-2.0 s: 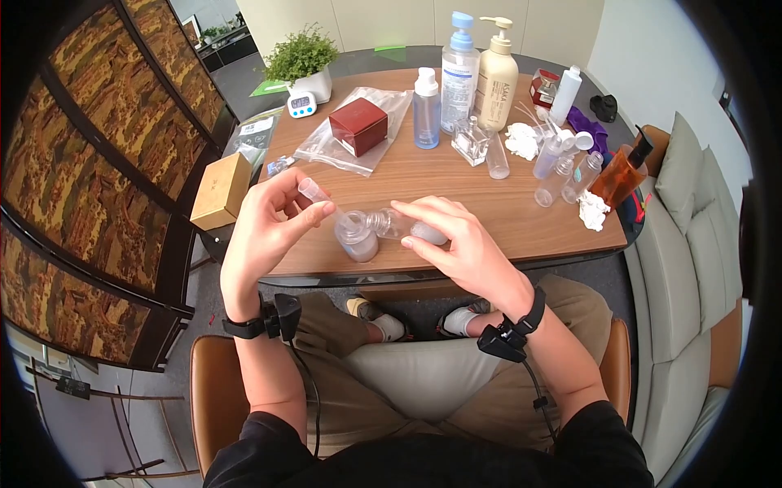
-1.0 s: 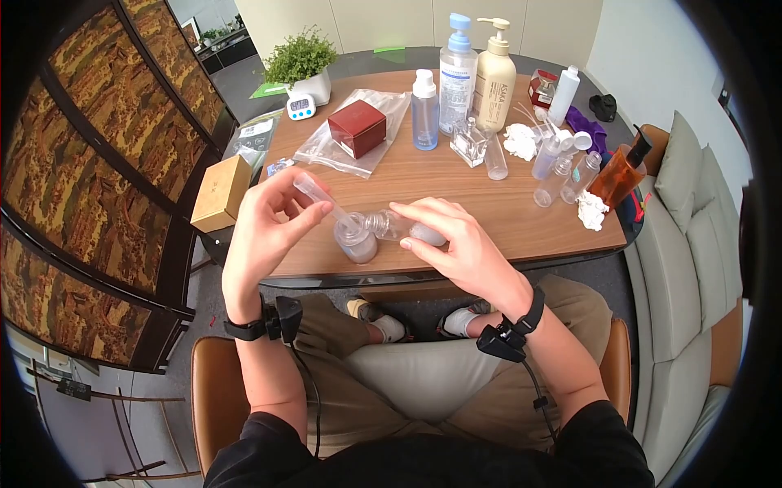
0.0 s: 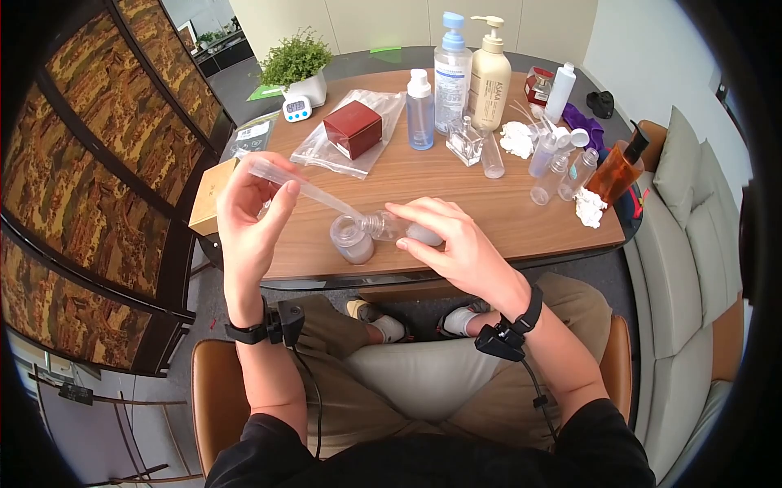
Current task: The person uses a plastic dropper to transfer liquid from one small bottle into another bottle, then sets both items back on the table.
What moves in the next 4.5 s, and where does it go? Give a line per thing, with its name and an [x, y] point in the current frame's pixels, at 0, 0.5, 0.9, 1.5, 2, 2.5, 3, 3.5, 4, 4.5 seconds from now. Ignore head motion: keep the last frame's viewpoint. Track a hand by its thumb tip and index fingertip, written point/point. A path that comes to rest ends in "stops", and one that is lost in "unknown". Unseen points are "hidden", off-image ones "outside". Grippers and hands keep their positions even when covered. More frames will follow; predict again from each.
clear plastic dropper: [305, 189] [301, 188] [295, 188] [324, 205] [323, 205] [320, 202] [328, 205] stops
left hand: [295, 183]/[291, 169] [291, 183]/[286, 167] [281, 182]/[279, 166] [331, 211]/[327, 201] [327, 212]/[329, 206] [325, 208]/[328, 200] [331, 214]/[336, 205] [331, 214]/[336, 207] [330, 213]/[333, 208] [330, 209]/[335, 201]

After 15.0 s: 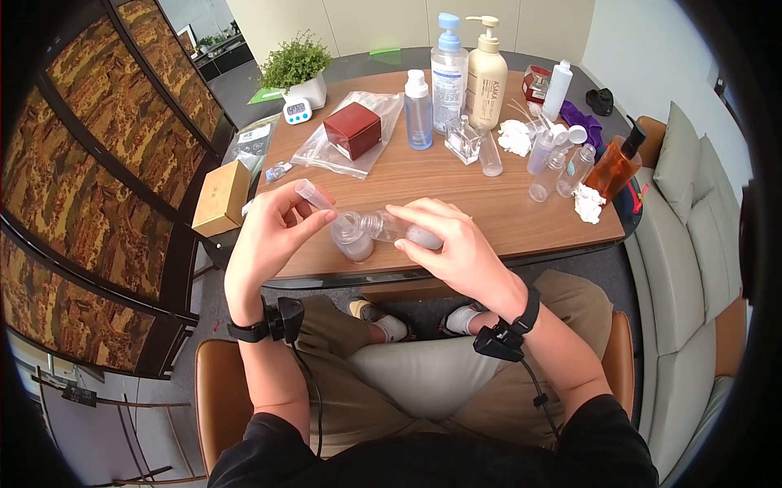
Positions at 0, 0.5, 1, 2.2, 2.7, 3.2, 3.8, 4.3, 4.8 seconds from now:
clear plastic dropper: [324, 205] [323, 205] [324, 205] [307, 190] [301, 190] [311, 195] [323, 204] stops
left hand: [332, 214]/[326, 205] [333, 213]/[327, 206] [332, 214]/[326, 205] [299, 185]/[297, 173] [291, 187]/[290, 176] [307, 196]/[307, 186] [330, 212]/[327, 201] stops

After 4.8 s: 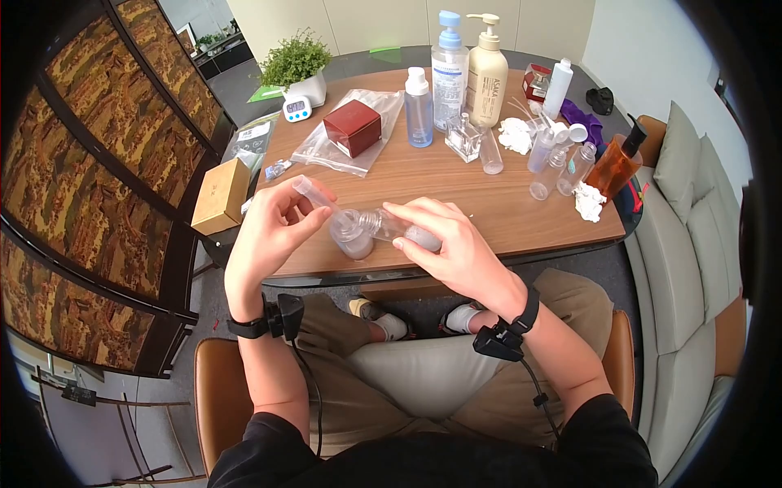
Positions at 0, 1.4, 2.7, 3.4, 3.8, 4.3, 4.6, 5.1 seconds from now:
left hand: [329, 211]/[327, 201] [321, 211]/[323, 201] [328, 213]/[329, 203] [324, 216]/[324, 205] [328, 213]/[325, 204] [326, 213]/[325, 203] [326, 210]/[324, 200] [317, 200]/[317, 195]

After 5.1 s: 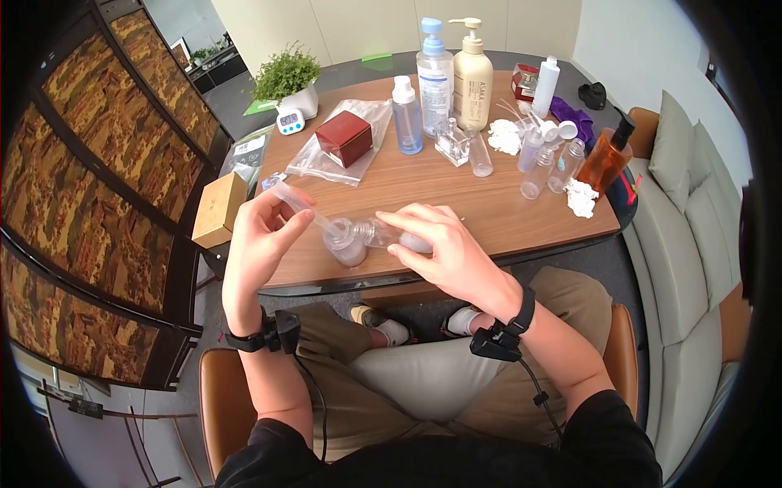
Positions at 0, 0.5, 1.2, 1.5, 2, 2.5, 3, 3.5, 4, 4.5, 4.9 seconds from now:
clear plastic dropper: [308, 210] [307, 207] [296, 199] [297, 198] [283, 198] [310, 205] [318, 211] stops
left hand: [310, 211]/[309, 206] [313, 214]/[312, 207] [288, 195]/[290, 185] [290, 196]/[291, 184] [264, 191]/[267, 183] [313, 208]/[312, 202] [323, 217]/[322, 208] [320, 218]/[320, 210] [313, 213]/[314, 207] [321, 219]/[319, 212] [318, 218]/[319, 212]

